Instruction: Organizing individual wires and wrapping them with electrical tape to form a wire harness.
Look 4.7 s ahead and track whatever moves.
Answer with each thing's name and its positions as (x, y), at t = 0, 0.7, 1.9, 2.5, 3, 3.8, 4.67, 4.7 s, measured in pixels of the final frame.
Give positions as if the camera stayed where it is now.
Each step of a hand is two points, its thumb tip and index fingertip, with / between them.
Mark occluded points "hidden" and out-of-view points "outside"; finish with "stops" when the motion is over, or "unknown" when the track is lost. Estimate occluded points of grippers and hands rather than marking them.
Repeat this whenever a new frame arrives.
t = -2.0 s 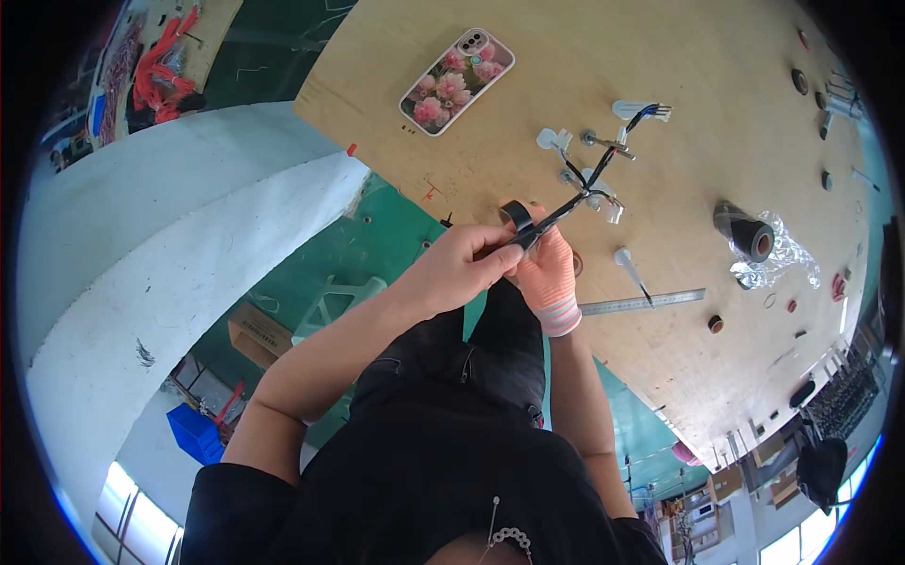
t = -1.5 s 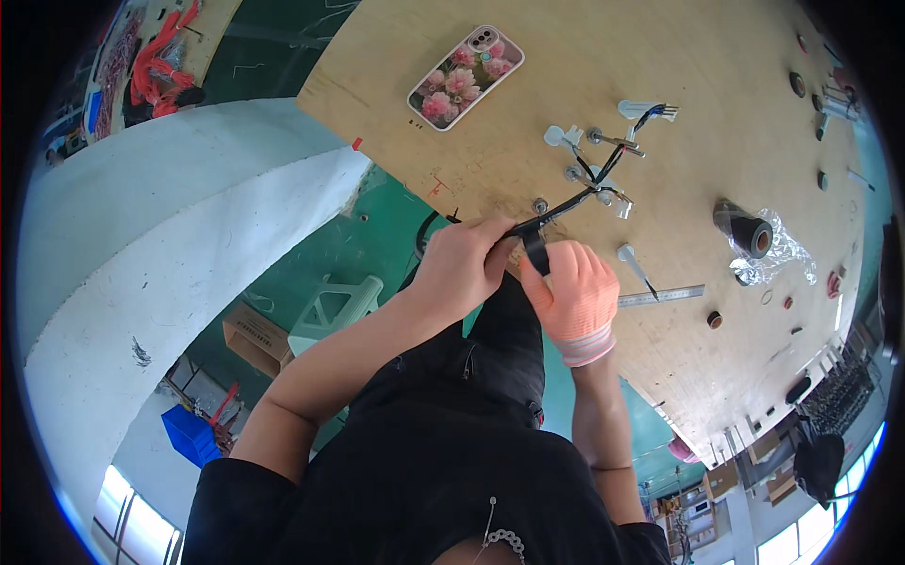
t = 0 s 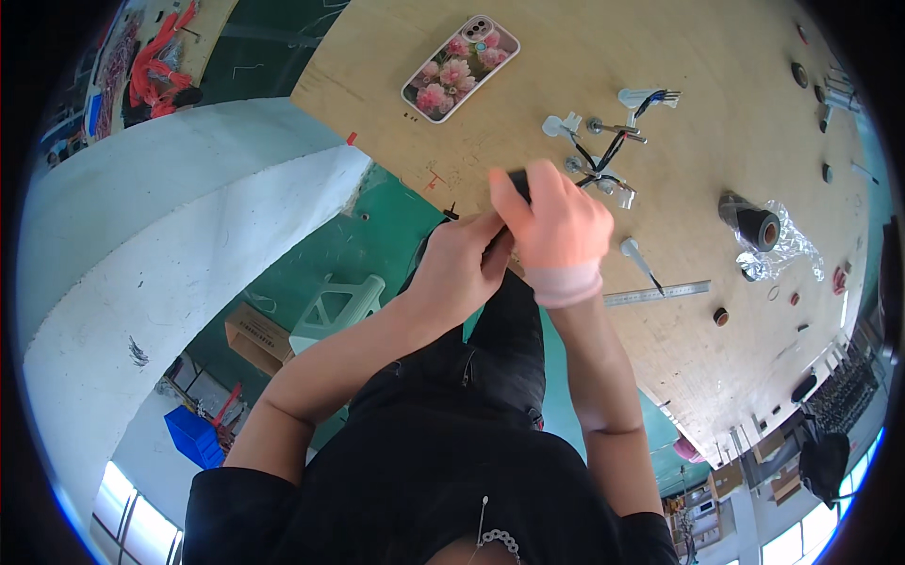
black wrapped wire harness: (498, 239) (520, 216) (549, 217) (527, 217) (535, 227) (532, 221) (543, 231) (541, 231)
black electrical tape roll: (519, 185) (535, 232) (527, 194) (556, 231) (546, 200) (540, 205) (533, 197) (536, 198)
left hand: (513, 238)/(511, 228) (519, 228)/(511, 240) (531, 229)/(534, 252) (525, 226)/(521, 232) (527, 228)/(530, 247) (527, 228)/(525, 252) (537, 240)/(539, 257) (537, 238)/(540, 257)
right hand: (503, 190)/(531, 188) (517, 247)/(531, 226) (559, 218)/(539, 188) (548, 252)/(559, 241) (597, 219)/(578, 202) (541, 228)/(545, 216) (542, 201)/(530, 196) (536, 200)/(522, 201)

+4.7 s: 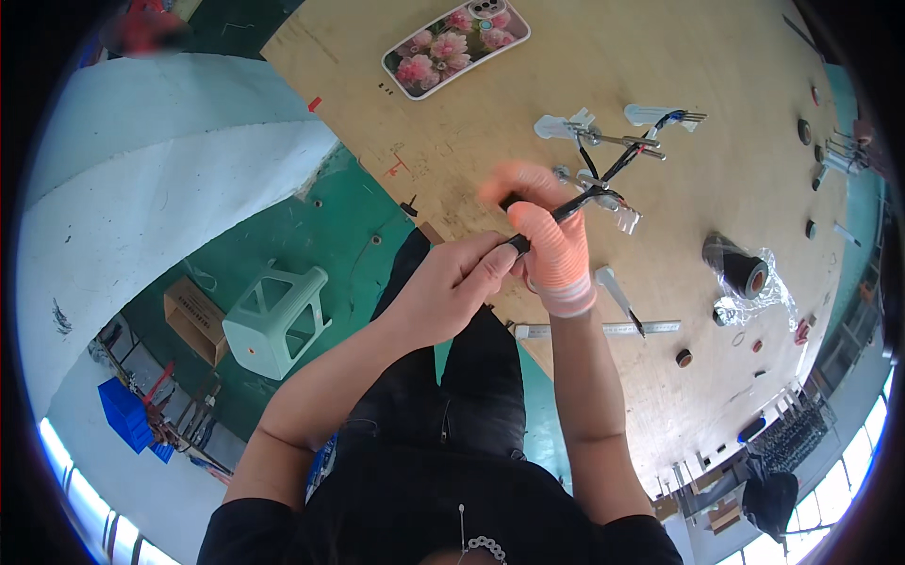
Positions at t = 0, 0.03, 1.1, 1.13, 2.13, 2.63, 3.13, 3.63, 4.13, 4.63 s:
black wrapped wire harness: (518, 244) (516, 244) (499, 242) (500, 243) (486, 249) stops
black electrical tape roll: (511, 203) (514, 206) (584, 255) stops
red tape roll: hidden hidden (546, 276) (544, 274) (493, 275) (496, 279) (511, 278) stops
left hand: (509, 254)/(507, 274) (510, 252)/(509, 275) (484, 262)/(494, 262) (484, 264)/(495, 261) (472, 265)/(488, 241) (474, 264)/(490, 247) (472, 261)/(486, 239) (474, 266)/(489, 243) (473, 260)/(484, 233) (471, 263)/(490, 241)
right hand: (524, 209)/(509, 201) (518, 206)/(499, 205) (531, 296)/(546, 290) (533, 296)/(548, 291) (508, 294)/(501, 283) (510, 303)/(502, 291) (493, 290)/(513, 286) (488, 291)/(508, 288) (522, 297)/(526, 295) (493, 287)/(513, 285)

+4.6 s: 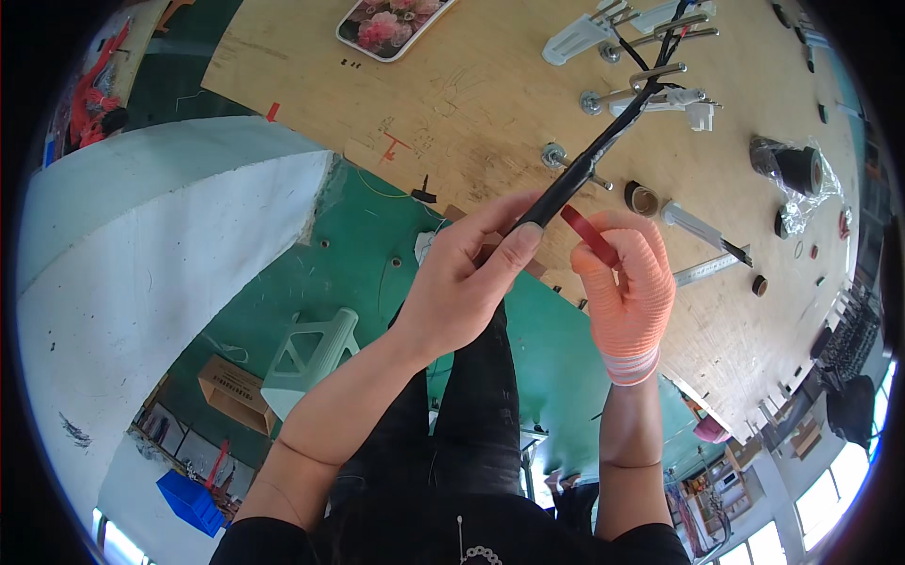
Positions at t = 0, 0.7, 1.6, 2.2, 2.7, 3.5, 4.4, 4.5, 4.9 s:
black wrapped wire harness: (543, 209) (545, 211) (538, 218) (547, 212) (549, 210) (564, 187) (603, 147) (603, 146) (581, 182)
red tape roll: (591, 237) (589, 240) (592, 266) (594, 240) (593, 236) (511, 168) (517, 172) (498, 167) (534, 175)
left hand: (536, 232)/(545, 202) (546, 232)/(553, 202) (568, 237)/(563, 236) (554, 230)/(560, 207) (546, 231)/(559, 203) (551, 195)/(552, 239) (549, 231)/(543, 235) (551, 232)/(543, 235) (537, 185)/(551, 245)
right hand: (566, 260)/(590, 250) (580, 258)/(596, 250) (567, 298)/(598, 273) (582, 263)/(601, 254) (568, 258)/(591, 246) (587, 234)/(570, 201) (532, 214)/(558, 204) (525, 212)/(547, 201) (555, 202)/(525, 132)

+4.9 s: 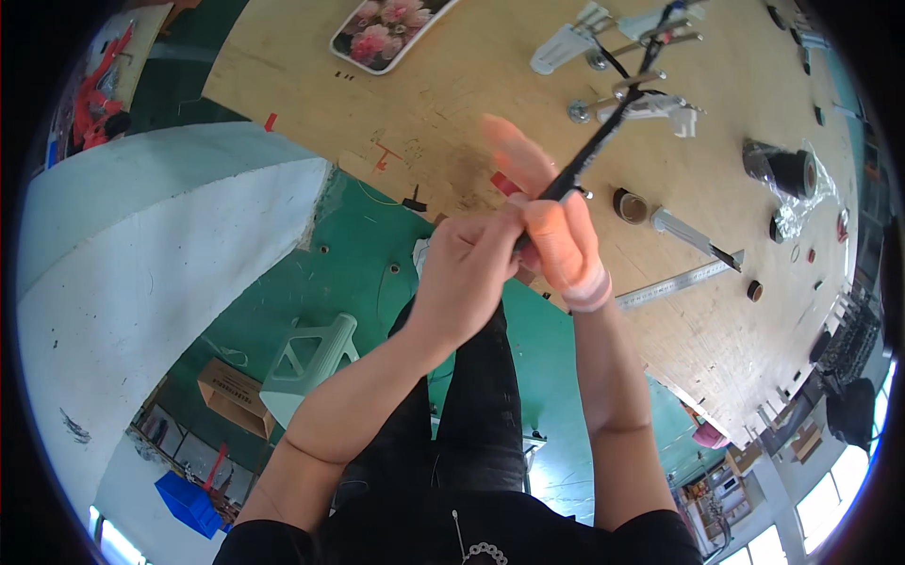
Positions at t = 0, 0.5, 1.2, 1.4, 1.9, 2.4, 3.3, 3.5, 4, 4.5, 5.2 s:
black wrapped wire harness: (557, 189) (522, 195) (450, 289) (412, 343) (357, 419) (417, 367) (320, 411) (319, 410) (321, 411) (324, 398) (316, 395)
black electrical tape roll: (631, 206) (631, 206) (523, 323) (401, 428) (353, 484) (306, 476) (352, 467) (357, 476) (328, 446) (328, 435) (332, 398)
red tape roll: (506, 185) (569, 223) (621, 260) stops
left hand: (513, 194)/(530, 253) (492, 211)/(499, 212) (385, 387)/(397, 394) (329, 438)/(340, 441) (329, 481)/(330, 480) (323, 441)/(329, 423) (318, 409)/(329, 412) (317, 416)/(327, 416) (324, 439)/(329, 427) (327, 426)/(326, 420) (301, 405)/(318, 397)
right hand: (527, 211)/(501, 143) (574, 301)/(586, 259) (521, 345)/(528, 326) (422, 443)/(410, 423) (367, 487)/(356, 471) (313, 476)/(315, 476) (358, 479)/(354, 455) (357, 488)/(361, 464) (334, 458)/(341, 442) (334, 442)/(345, 443) (332, 404)/(338, 396)

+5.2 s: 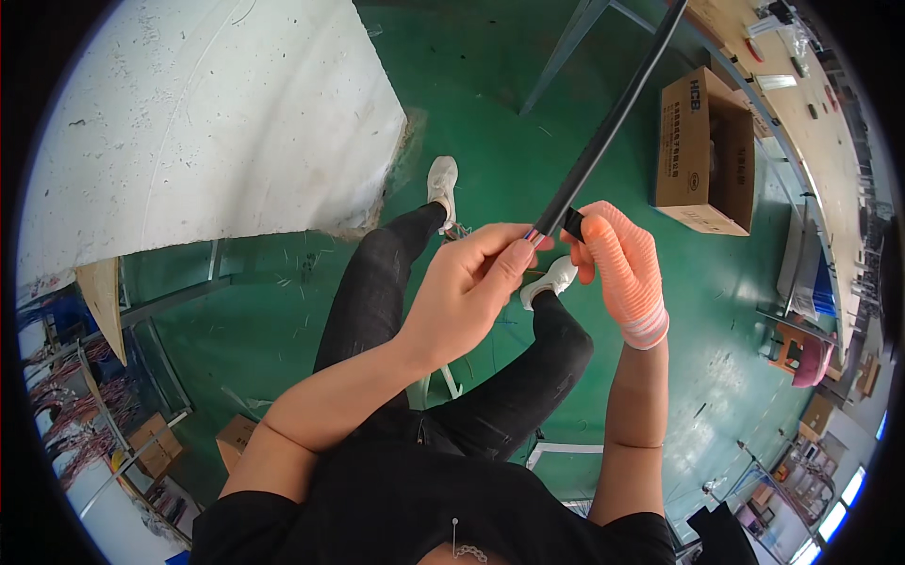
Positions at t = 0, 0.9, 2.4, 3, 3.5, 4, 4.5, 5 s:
black wrapped wire harness: (560, 202) (575, 198) (589, 179) (591, 146) (563, 205) (568, 199) (583, 196) (561, 210)
black electrical tape roll: (575, 225) (575, 235) (532, 205) (513, 200) (564, 248) (533, 224) (538, 211) (557, 253)
left hand: (523, 237)/(542, 237) (549, 236)/(557, 221) (549, 251)/(542, 259) (536, 253)/(537, 253) (531, 248)/(530, 243) (534, 251)/(531, 257) (538, 263)/(536, 269) (524, 252)/(524, 256)
right hand: (595, 213)/(573, 241) (589, 238)/(594, 267) (574, 197)/(580, 201) (526, 207)/(541, 201) (580, 242)/(575, 277) (546, 227)/(524, 225) (537, 212)/(571, 203) (567, 251)/(555, 275)

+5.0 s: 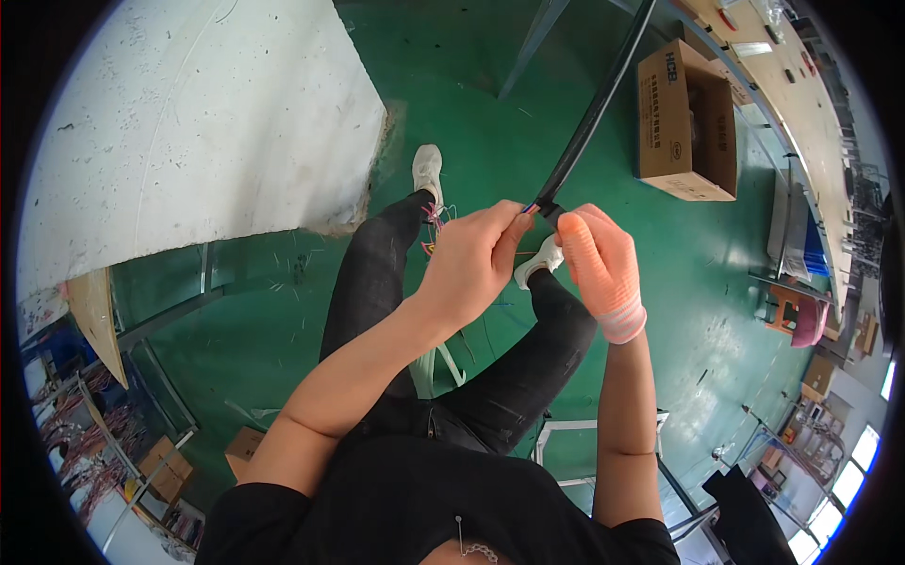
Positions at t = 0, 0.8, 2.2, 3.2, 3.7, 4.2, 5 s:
black wrapped wire harness: (557, 178) (562, 183) (586, 185) (570, 208) (576, 194) (584, 190) (579, 204)
black electrical tape roll: (557, 220) (563, 233) (535, 229) (562, 279) (538, 274) (516, 253) (519, 271)
left hand: (525, 221)/(524, 225) (530, 234)/(528, 248) (540, 276)/(532, 279) (523, 299)/(515, 303) (512, 295)/(504, 296) (529, 309)/(521, 311) (517, 308)/(514, 308)
right hand: (567, 216)/(556, 242) (576, 227)/(558, 255) (551, 233)/(571, 206) (561, 289)/(545, 295) (540, 290)/(546, 274) (533, 235)/(554, 222) (535, 266)/(518, 264)

